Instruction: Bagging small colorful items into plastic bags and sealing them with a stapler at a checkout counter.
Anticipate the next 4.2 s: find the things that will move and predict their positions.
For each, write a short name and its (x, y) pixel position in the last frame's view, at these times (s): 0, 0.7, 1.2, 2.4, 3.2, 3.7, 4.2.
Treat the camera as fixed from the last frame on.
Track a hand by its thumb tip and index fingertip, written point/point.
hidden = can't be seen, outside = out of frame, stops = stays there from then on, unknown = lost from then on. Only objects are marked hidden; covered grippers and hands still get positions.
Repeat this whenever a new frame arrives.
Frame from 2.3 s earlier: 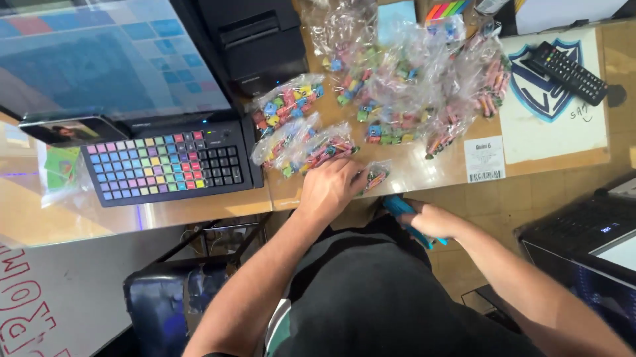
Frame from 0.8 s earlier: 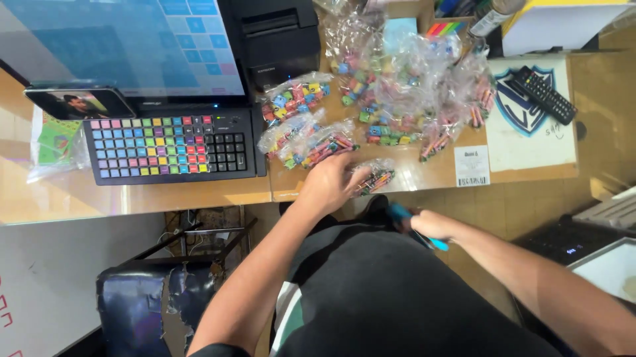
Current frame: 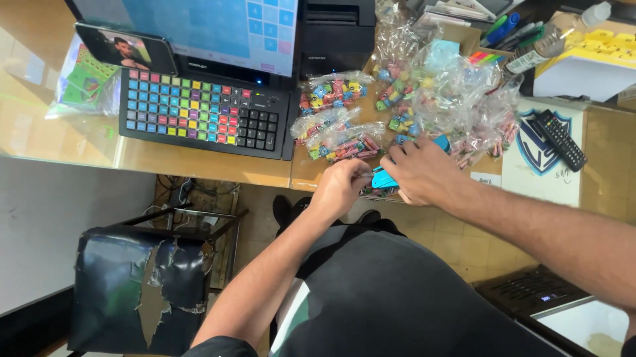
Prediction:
blue plier stapler: (405, 167) (430, 196) (524, 184) (534, 182) stops
clear bag of pink and green candies: (378, 188) (379, 180) (395, 156) (382, 140) stops
clear bag of multicolored candies: (415, 144) (415, 144) (415, 144) (397, 186) stops
left hand: (369, 182)/(369, 172) (360, 171)/(361, 163) (383, 172)/(410, 165) (417, 169)/(415, 144) (396, 166)/(402, 154) (404, 177)/(402, 172) (400, 170)/(405, 156)
right hand: (399, 187)/(391, 160) (422, 213)/(421, 182) (497, 192)/(526, 171) (439, 181)/(439, 164) (442, 173)/(439, 156) (445, 171)/(438, 162) (438, 176)/(436, 156)

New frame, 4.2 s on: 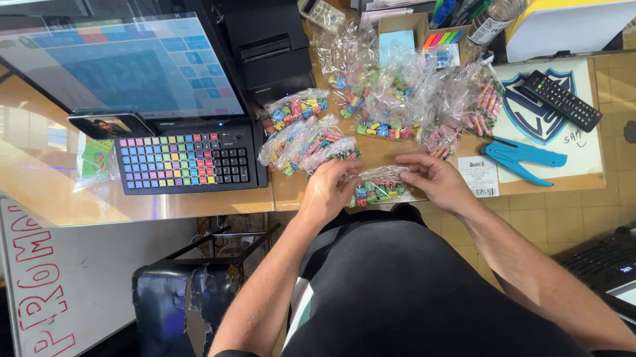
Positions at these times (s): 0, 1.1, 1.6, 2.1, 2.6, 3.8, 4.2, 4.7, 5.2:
blue plier stapler: (521, 160) (521, 160) (521, 160) (521, 160) (521, 160) (468, 267) (411, 241) (405, 184) (411, 185)
clear bag of multicolored candies: (379, 187) (388, 187) (379, 190) (380, 191) (382, 192) (371, 195) (370, 194) (384, 197) (389, 200)
left hand: (361, 179)/(361, 165) (382, 181)/(374, 175) (366, 187)/(366, 174) (349, 195)/(361, 188) (375, 189)/(369, 181) (361, 185)/(357, 184) (360, 187)/(354, 185) (366, 194)/(357, 197) (367, 200)/(359, 205)
right hand: (401, 177)/(398, 157) (401, 180)/(390, 168) (397, 178)/(391, 168) (401, 179)/(392, 172) (392, 188)/(381, 171) (442, 257)/(449, 257) (395, 246)/(415, 245) (400, 203)/(389, 175) (414, 195)/(399, 176)

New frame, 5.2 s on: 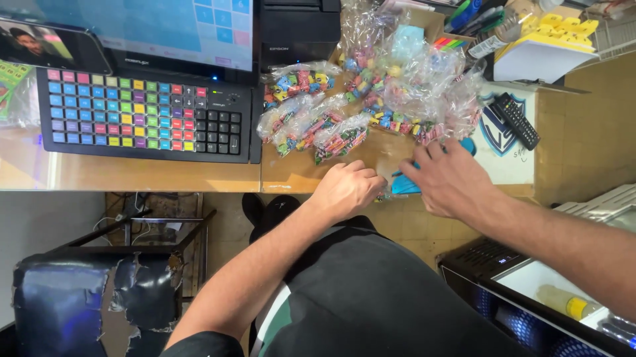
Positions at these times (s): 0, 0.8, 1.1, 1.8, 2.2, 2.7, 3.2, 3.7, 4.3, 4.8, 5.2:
blue plier stapler: (422, 175) (410, 192) (420, 184) (415, 235) (417, 181) (422, 184) (418, 249) (421, 195) (391, 179) (451, 192) (496, 166)
clear bag of multicolored candies: (384, 188) (384, 184) (384, 182) (379, 174) (382, 176) (386, 180) (379, 160) (382, 167) (378, 170) (374, 174) (344, 151)
left hand: (380, 185)/(369, 190) (386, 184)/(376, 189) (378, 177)/(369, 180) (371, 172)/(365, 174) (379, 179)/(370, 185) (380, 175)/(372, 177) (362, 171)/(350, 157) (355, 169)/(346, 169) (366, 170)/(359, 174) (361, 173)/(353, 151) (321, 145)/(316, 131)
right hand: (428, 184)/(414, 165) (417, 199)/(415, 179) (416, 198)/(425, 169) (401, 240)/(406, 237) (417, 199)/(413, 170) (418, 198)/(426, 172) (399, 253)/(390, 254) (411, 209)/(414, 197) (395, 190)/(401, 168) (447, 201)/(447, 184) (471, 173)/(501, 156)

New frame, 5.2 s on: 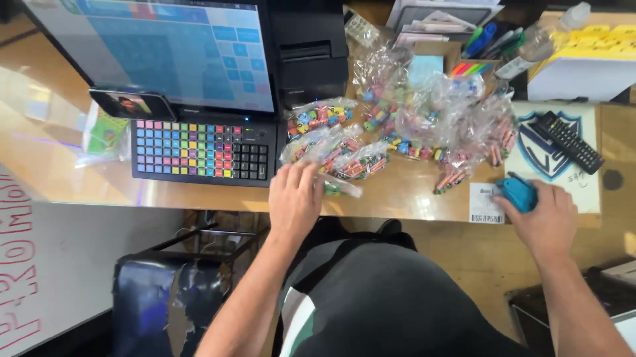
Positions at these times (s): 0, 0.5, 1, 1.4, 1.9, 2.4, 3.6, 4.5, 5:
blue plier stapler: (520, 195) (522, 187) (536, 194) stops
clear bag of multicolored candies: (329, 182) (324, 170) (315, 182) stops
clear bag of pink stick candies: (453, 173) (453, 173) (448, 174) (421, 194) (405, 189) (411, 190) (396, 200) (393, 196) (396, 195)
left hand: (320, 176)/(316, 164) (372, 177)/(367, 146) (453, 202)/(446, 181) (420, 195)/(414, 190) (393, 192)/(393, 183) (374, 177)/(380, 169) (371, 185)/(390, 183) (377, 183)/(382, 180) (375, 181)/(378, 174)
right hand: (495, 202)/(531, 184) (502, 186)/(525, 167) (456, 184)/(464, 179) (438, 191)/(440, 182) (425, 191)/(426, 189) (441, 176)/(444, 165) (426, 183)/(419, 173) stops

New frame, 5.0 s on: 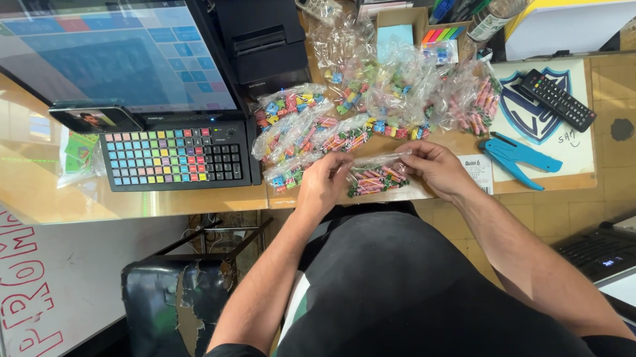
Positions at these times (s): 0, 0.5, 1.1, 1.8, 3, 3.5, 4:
blue plier stapler: (519, 160) (519, 160) (519, 160) (519, 160) (502, 170) (411, 276) (421, 185)
left hand: (350, 166)/(352, 158) (348, 172)/(354, 172) (378, 170)/(372, 161) (356, 173)/(367, 168) (373, 174)/(371, 171) (372, 167)/(372, 164) (375, 172)/(373, 170)
right hand: (400, 160)/(396, 150) (404, 163)/(395, 157) (392, 168)/(394, 152) (408, 165)/(398, 161) (480, 171)/(504, 151) (405, 275)/(408, 276) (423, 202)/(422, 167)

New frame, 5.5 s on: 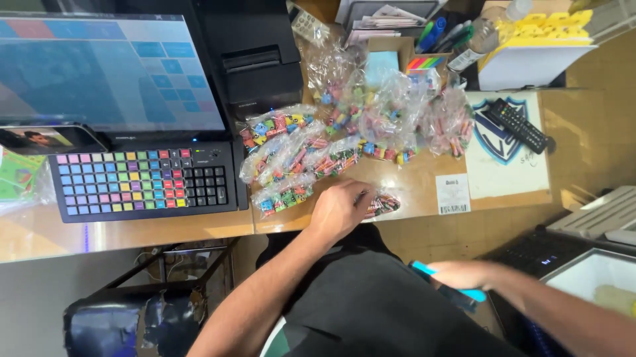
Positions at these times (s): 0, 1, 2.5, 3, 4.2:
blue plier stapler: (447, 284) (410, 213) (393, 195) (395, 198) (389, 199)
clear bag of pink stick candies: (379, 204) hidden (364, 205) (368, 207) (360, 206)
left hand: (370, 197)/(368, 197) (387, 207)/(383, 207) (362, 194)/(357, 182) stops
right hand: (426, 279)/(426, 290) (416, 217)/(417, 197) (396, 209)/(389, 181) (394, 211)/(395, 183) (391, 209)/(384, 180)

